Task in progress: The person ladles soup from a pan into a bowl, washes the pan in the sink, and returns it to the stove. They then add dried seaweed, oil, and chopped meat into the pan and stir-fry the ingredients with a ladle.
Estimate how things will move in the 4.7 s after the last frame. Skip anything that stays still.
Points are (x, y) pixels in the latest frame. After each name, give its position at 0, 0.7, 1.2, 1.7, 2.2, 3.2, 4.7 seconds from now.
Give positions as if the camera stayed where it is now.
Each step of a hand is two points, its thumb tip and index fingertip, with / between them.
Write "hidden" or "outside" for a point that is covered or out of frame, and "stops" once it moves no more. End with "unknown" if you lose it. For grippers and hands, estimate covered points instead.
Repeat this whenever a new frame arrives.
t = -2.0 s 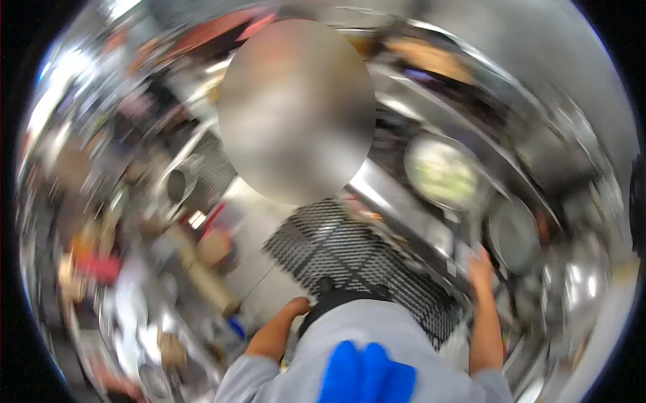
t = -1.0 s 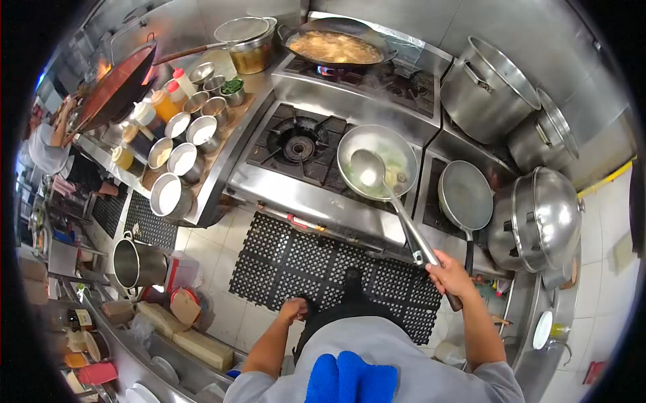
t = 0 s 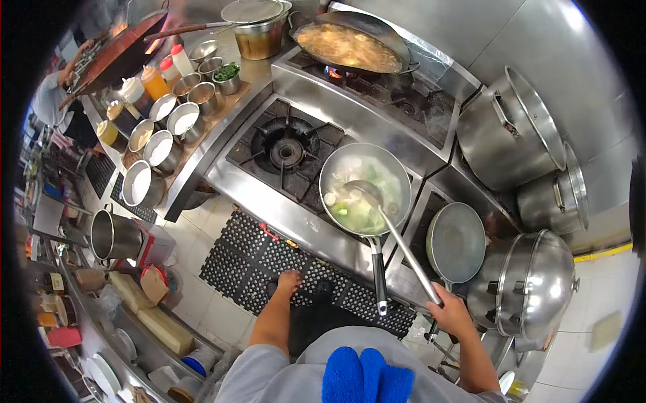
long steel ladle: (402, 245) (411, 241) (426, 232) (421, 224) (416, 226) (409, 228) (406, 257)
left hand: (297, 272)/(299, 273) (296, 261)/(298, 261) (286, 241)/(298, 247) (284, 238)/(300, 247) (286, 237)/(298, 245) (292, 238)/(297, 241) (375, 272)/(367, 281)
right hand: (428, 305)/(434, 282) (429, 310)/(436, 288) (439, 300)/(447, 278) (436, 297)/(447, 276) (434, 294)/(444, 274) (424, 287)/(435, 267) (432, 294)/(426, 282)

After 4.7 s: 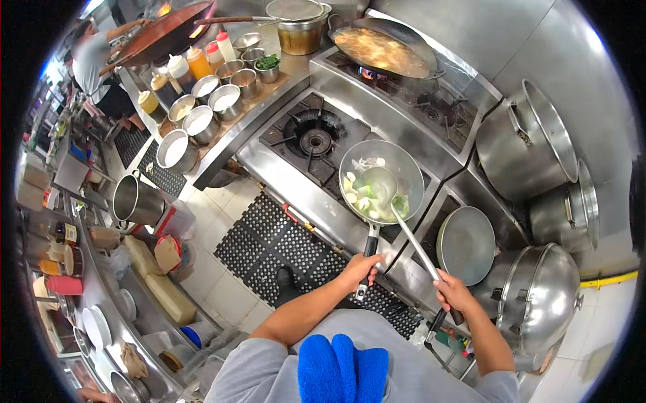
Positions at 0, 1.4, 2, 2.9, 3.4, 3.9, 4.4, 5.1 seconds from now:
grey frying pan with black handle: (381, 182) (304, 184) (144, 262) (115, 346) (117, 364) (116, 367) (121, 365) (123, 362)
long steel ladle: (415, 244) (345, 244) (158, 293) (57, 296) (66, 290) (63, 303) (76, 318) (90, 318)
left hand: (383, 255)/(375, 263) (304, 288)/(295, 296) (180, 341)/(181, 350) (129, 342)/(133, 347) (124, 342)/(127, 346) (125, 351)/(127, 355) (132, 355)/(135, 359) (132, 355)/(136, 358)
right hand: (435, 283)/(431, 272) (394, 273)/(380, 274) (178, 293)/(185, 299) (53, 271)/(58, 280) (66, 270)/(71, 272) (64, 267)/(62, 270) (69, 279)/(67, 285) (71, 283)/(82, 283)

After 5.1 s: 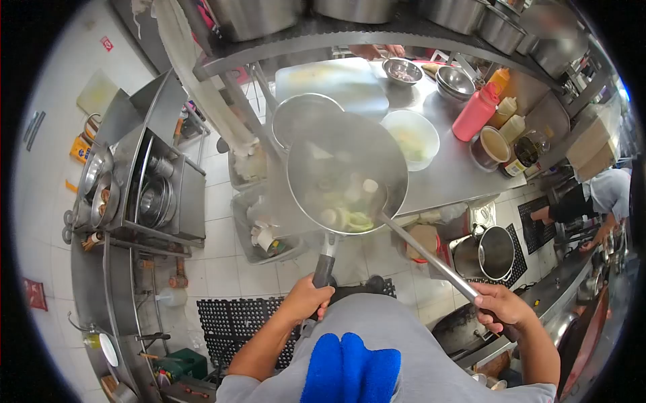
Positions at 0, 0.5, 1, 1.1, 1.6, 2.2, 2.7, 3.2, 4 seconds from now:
grey frying pan with black handle: (347, 174) (344, 172) (347, 164) stops
long steel ladle: (422, 250) (405, 253) (425, 236) (435, 216) (479, 171) (472, 164) (427, 189) (441, 175) (418, 246)
left hand: (334, 291)/(328, 291) (338, 290)/(331, 290) (342, 285)/(336, 285) (341, 285)/(335, 286) (344, 280)/(337, 280) (340, 278)/(334, 284) (336, 280)/(330, 281) (336, 278)/(331, 280) (342, 277)/(336, 276)
right hand: (475, 300)/(463, 289) (456, 292)/(436, 290) (479, 273)/(449, 278) (494, 263)/(463, 266) (512, 203)/(496, 206) (497, 224)/(501, 200) (462, 233)/(459, 205) (499, 229)/(496, 200) (464, 302)/(451, 292)

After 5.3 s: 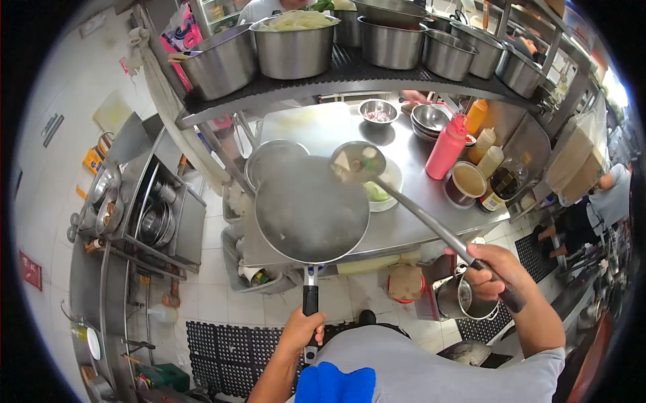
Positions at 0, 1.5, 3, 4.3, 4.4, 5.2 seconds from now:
grey frying pan with black handle: (312, 210) (308, 220) (312, 213) (302, 207) (303, 205) (327, 161)
long steel ladle: (424, 217) (373, 233) (395, 265) (447, 193) (445, 195) (459, 206)
left hand: (325, 316)/(319, 318) (330, 322)/(325, 323) (336, 317)/(332, 318) (326, 317)/(323, 321) (327, 316)/(323, 319) (333, 274)/(328, 280)
right hand: (474, 245)/(451, 252) (435, 253)/(423, 230) (459, 276)/(444, 285) (476, 220)/(470, 225) (476, 225)/(469, 223) (480, 262)/(479, 246)

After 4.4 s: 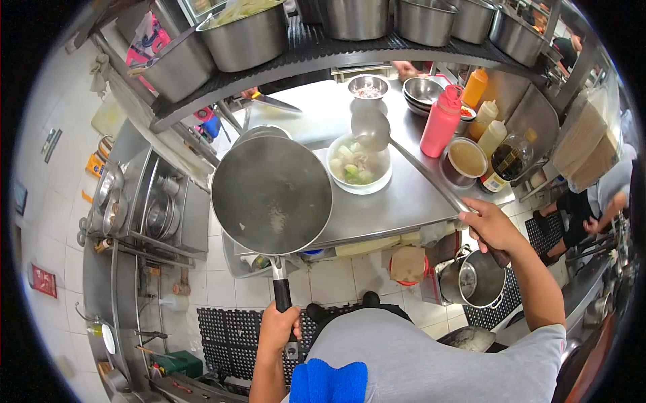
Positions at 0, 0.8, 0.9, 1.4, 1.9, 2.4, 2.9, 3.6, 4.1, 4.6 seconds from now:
grey frying pan with black handle: (272, 195) (291, 148) (302, 136) (327, 114) (330, 115) (315, 125) (227, 221) (180, 254) (172, 255) (179, 317)
long steel ladle: (428, 179) (447, 191) (450, 200) (459, 213) (453, 215) (453, 212) (379, 237) (239, 285) (228, 270) (175, 296)
left hand: (298, 309)/(295, 311) (302, 267)/(297, 273) (304, 255)/(299, 260) (313, 224)/(309, 226) (312, 223)/(305, 224) (311, 225)/(306, 234) (239, 329)/(236, 334) (194, 315)/(191, 315) (194, 306)/(195, 310) (190, 342)/(188, 349)
right hand: (463, 215)/(457, 211) (470, 257)/(471, 237) (470, 266)/(471, 245) (474, 278)/(476, 260) (470, 278)/(471, 260) (470, 275)/(468, 258) (414, 291)/(411, 270) (269, 336)/(274, 318) (251, 307)/(254, 291) (184, 315)/(192, 302)

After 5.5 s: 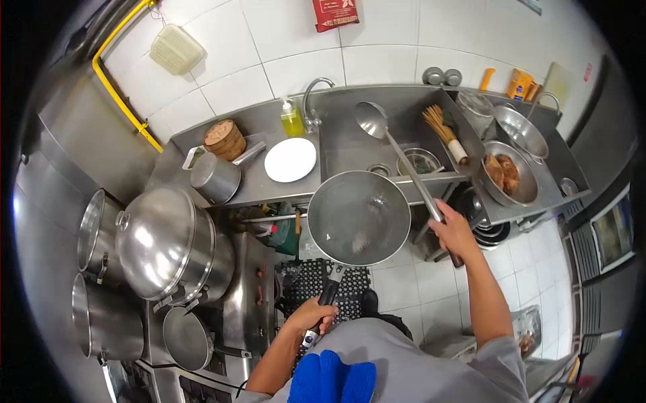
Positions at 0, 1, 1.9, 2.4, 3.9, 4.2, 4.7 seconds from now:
grey frying pan with black handle: (358, 219) (364, 134) (361, 139) (355, 139) (340, 121) (242, 120) (121, 329)
long steel ladle: (410, 171) (407, 139) (379, 161) (394, 156) (400, 152) (370, 145) (350, 153)
left hand: (337, 310)/(327, 316) (358, 196)/(350, 202) (354, 192)/(349, 194) (352, 196)/(347, 197) (302, 203)/(294, 198) (268, 236)/(263, 238) (227, 387)/(228, 387)
right hand: (433, 225)/(434, 202) (435, 169)/(433, 155) (406, 193)/(404, 177) (416, 189)/(415, 173) (438, 195)/(434, 174) (411, 174)/(402, 156) (371, 177)/(370, 163)

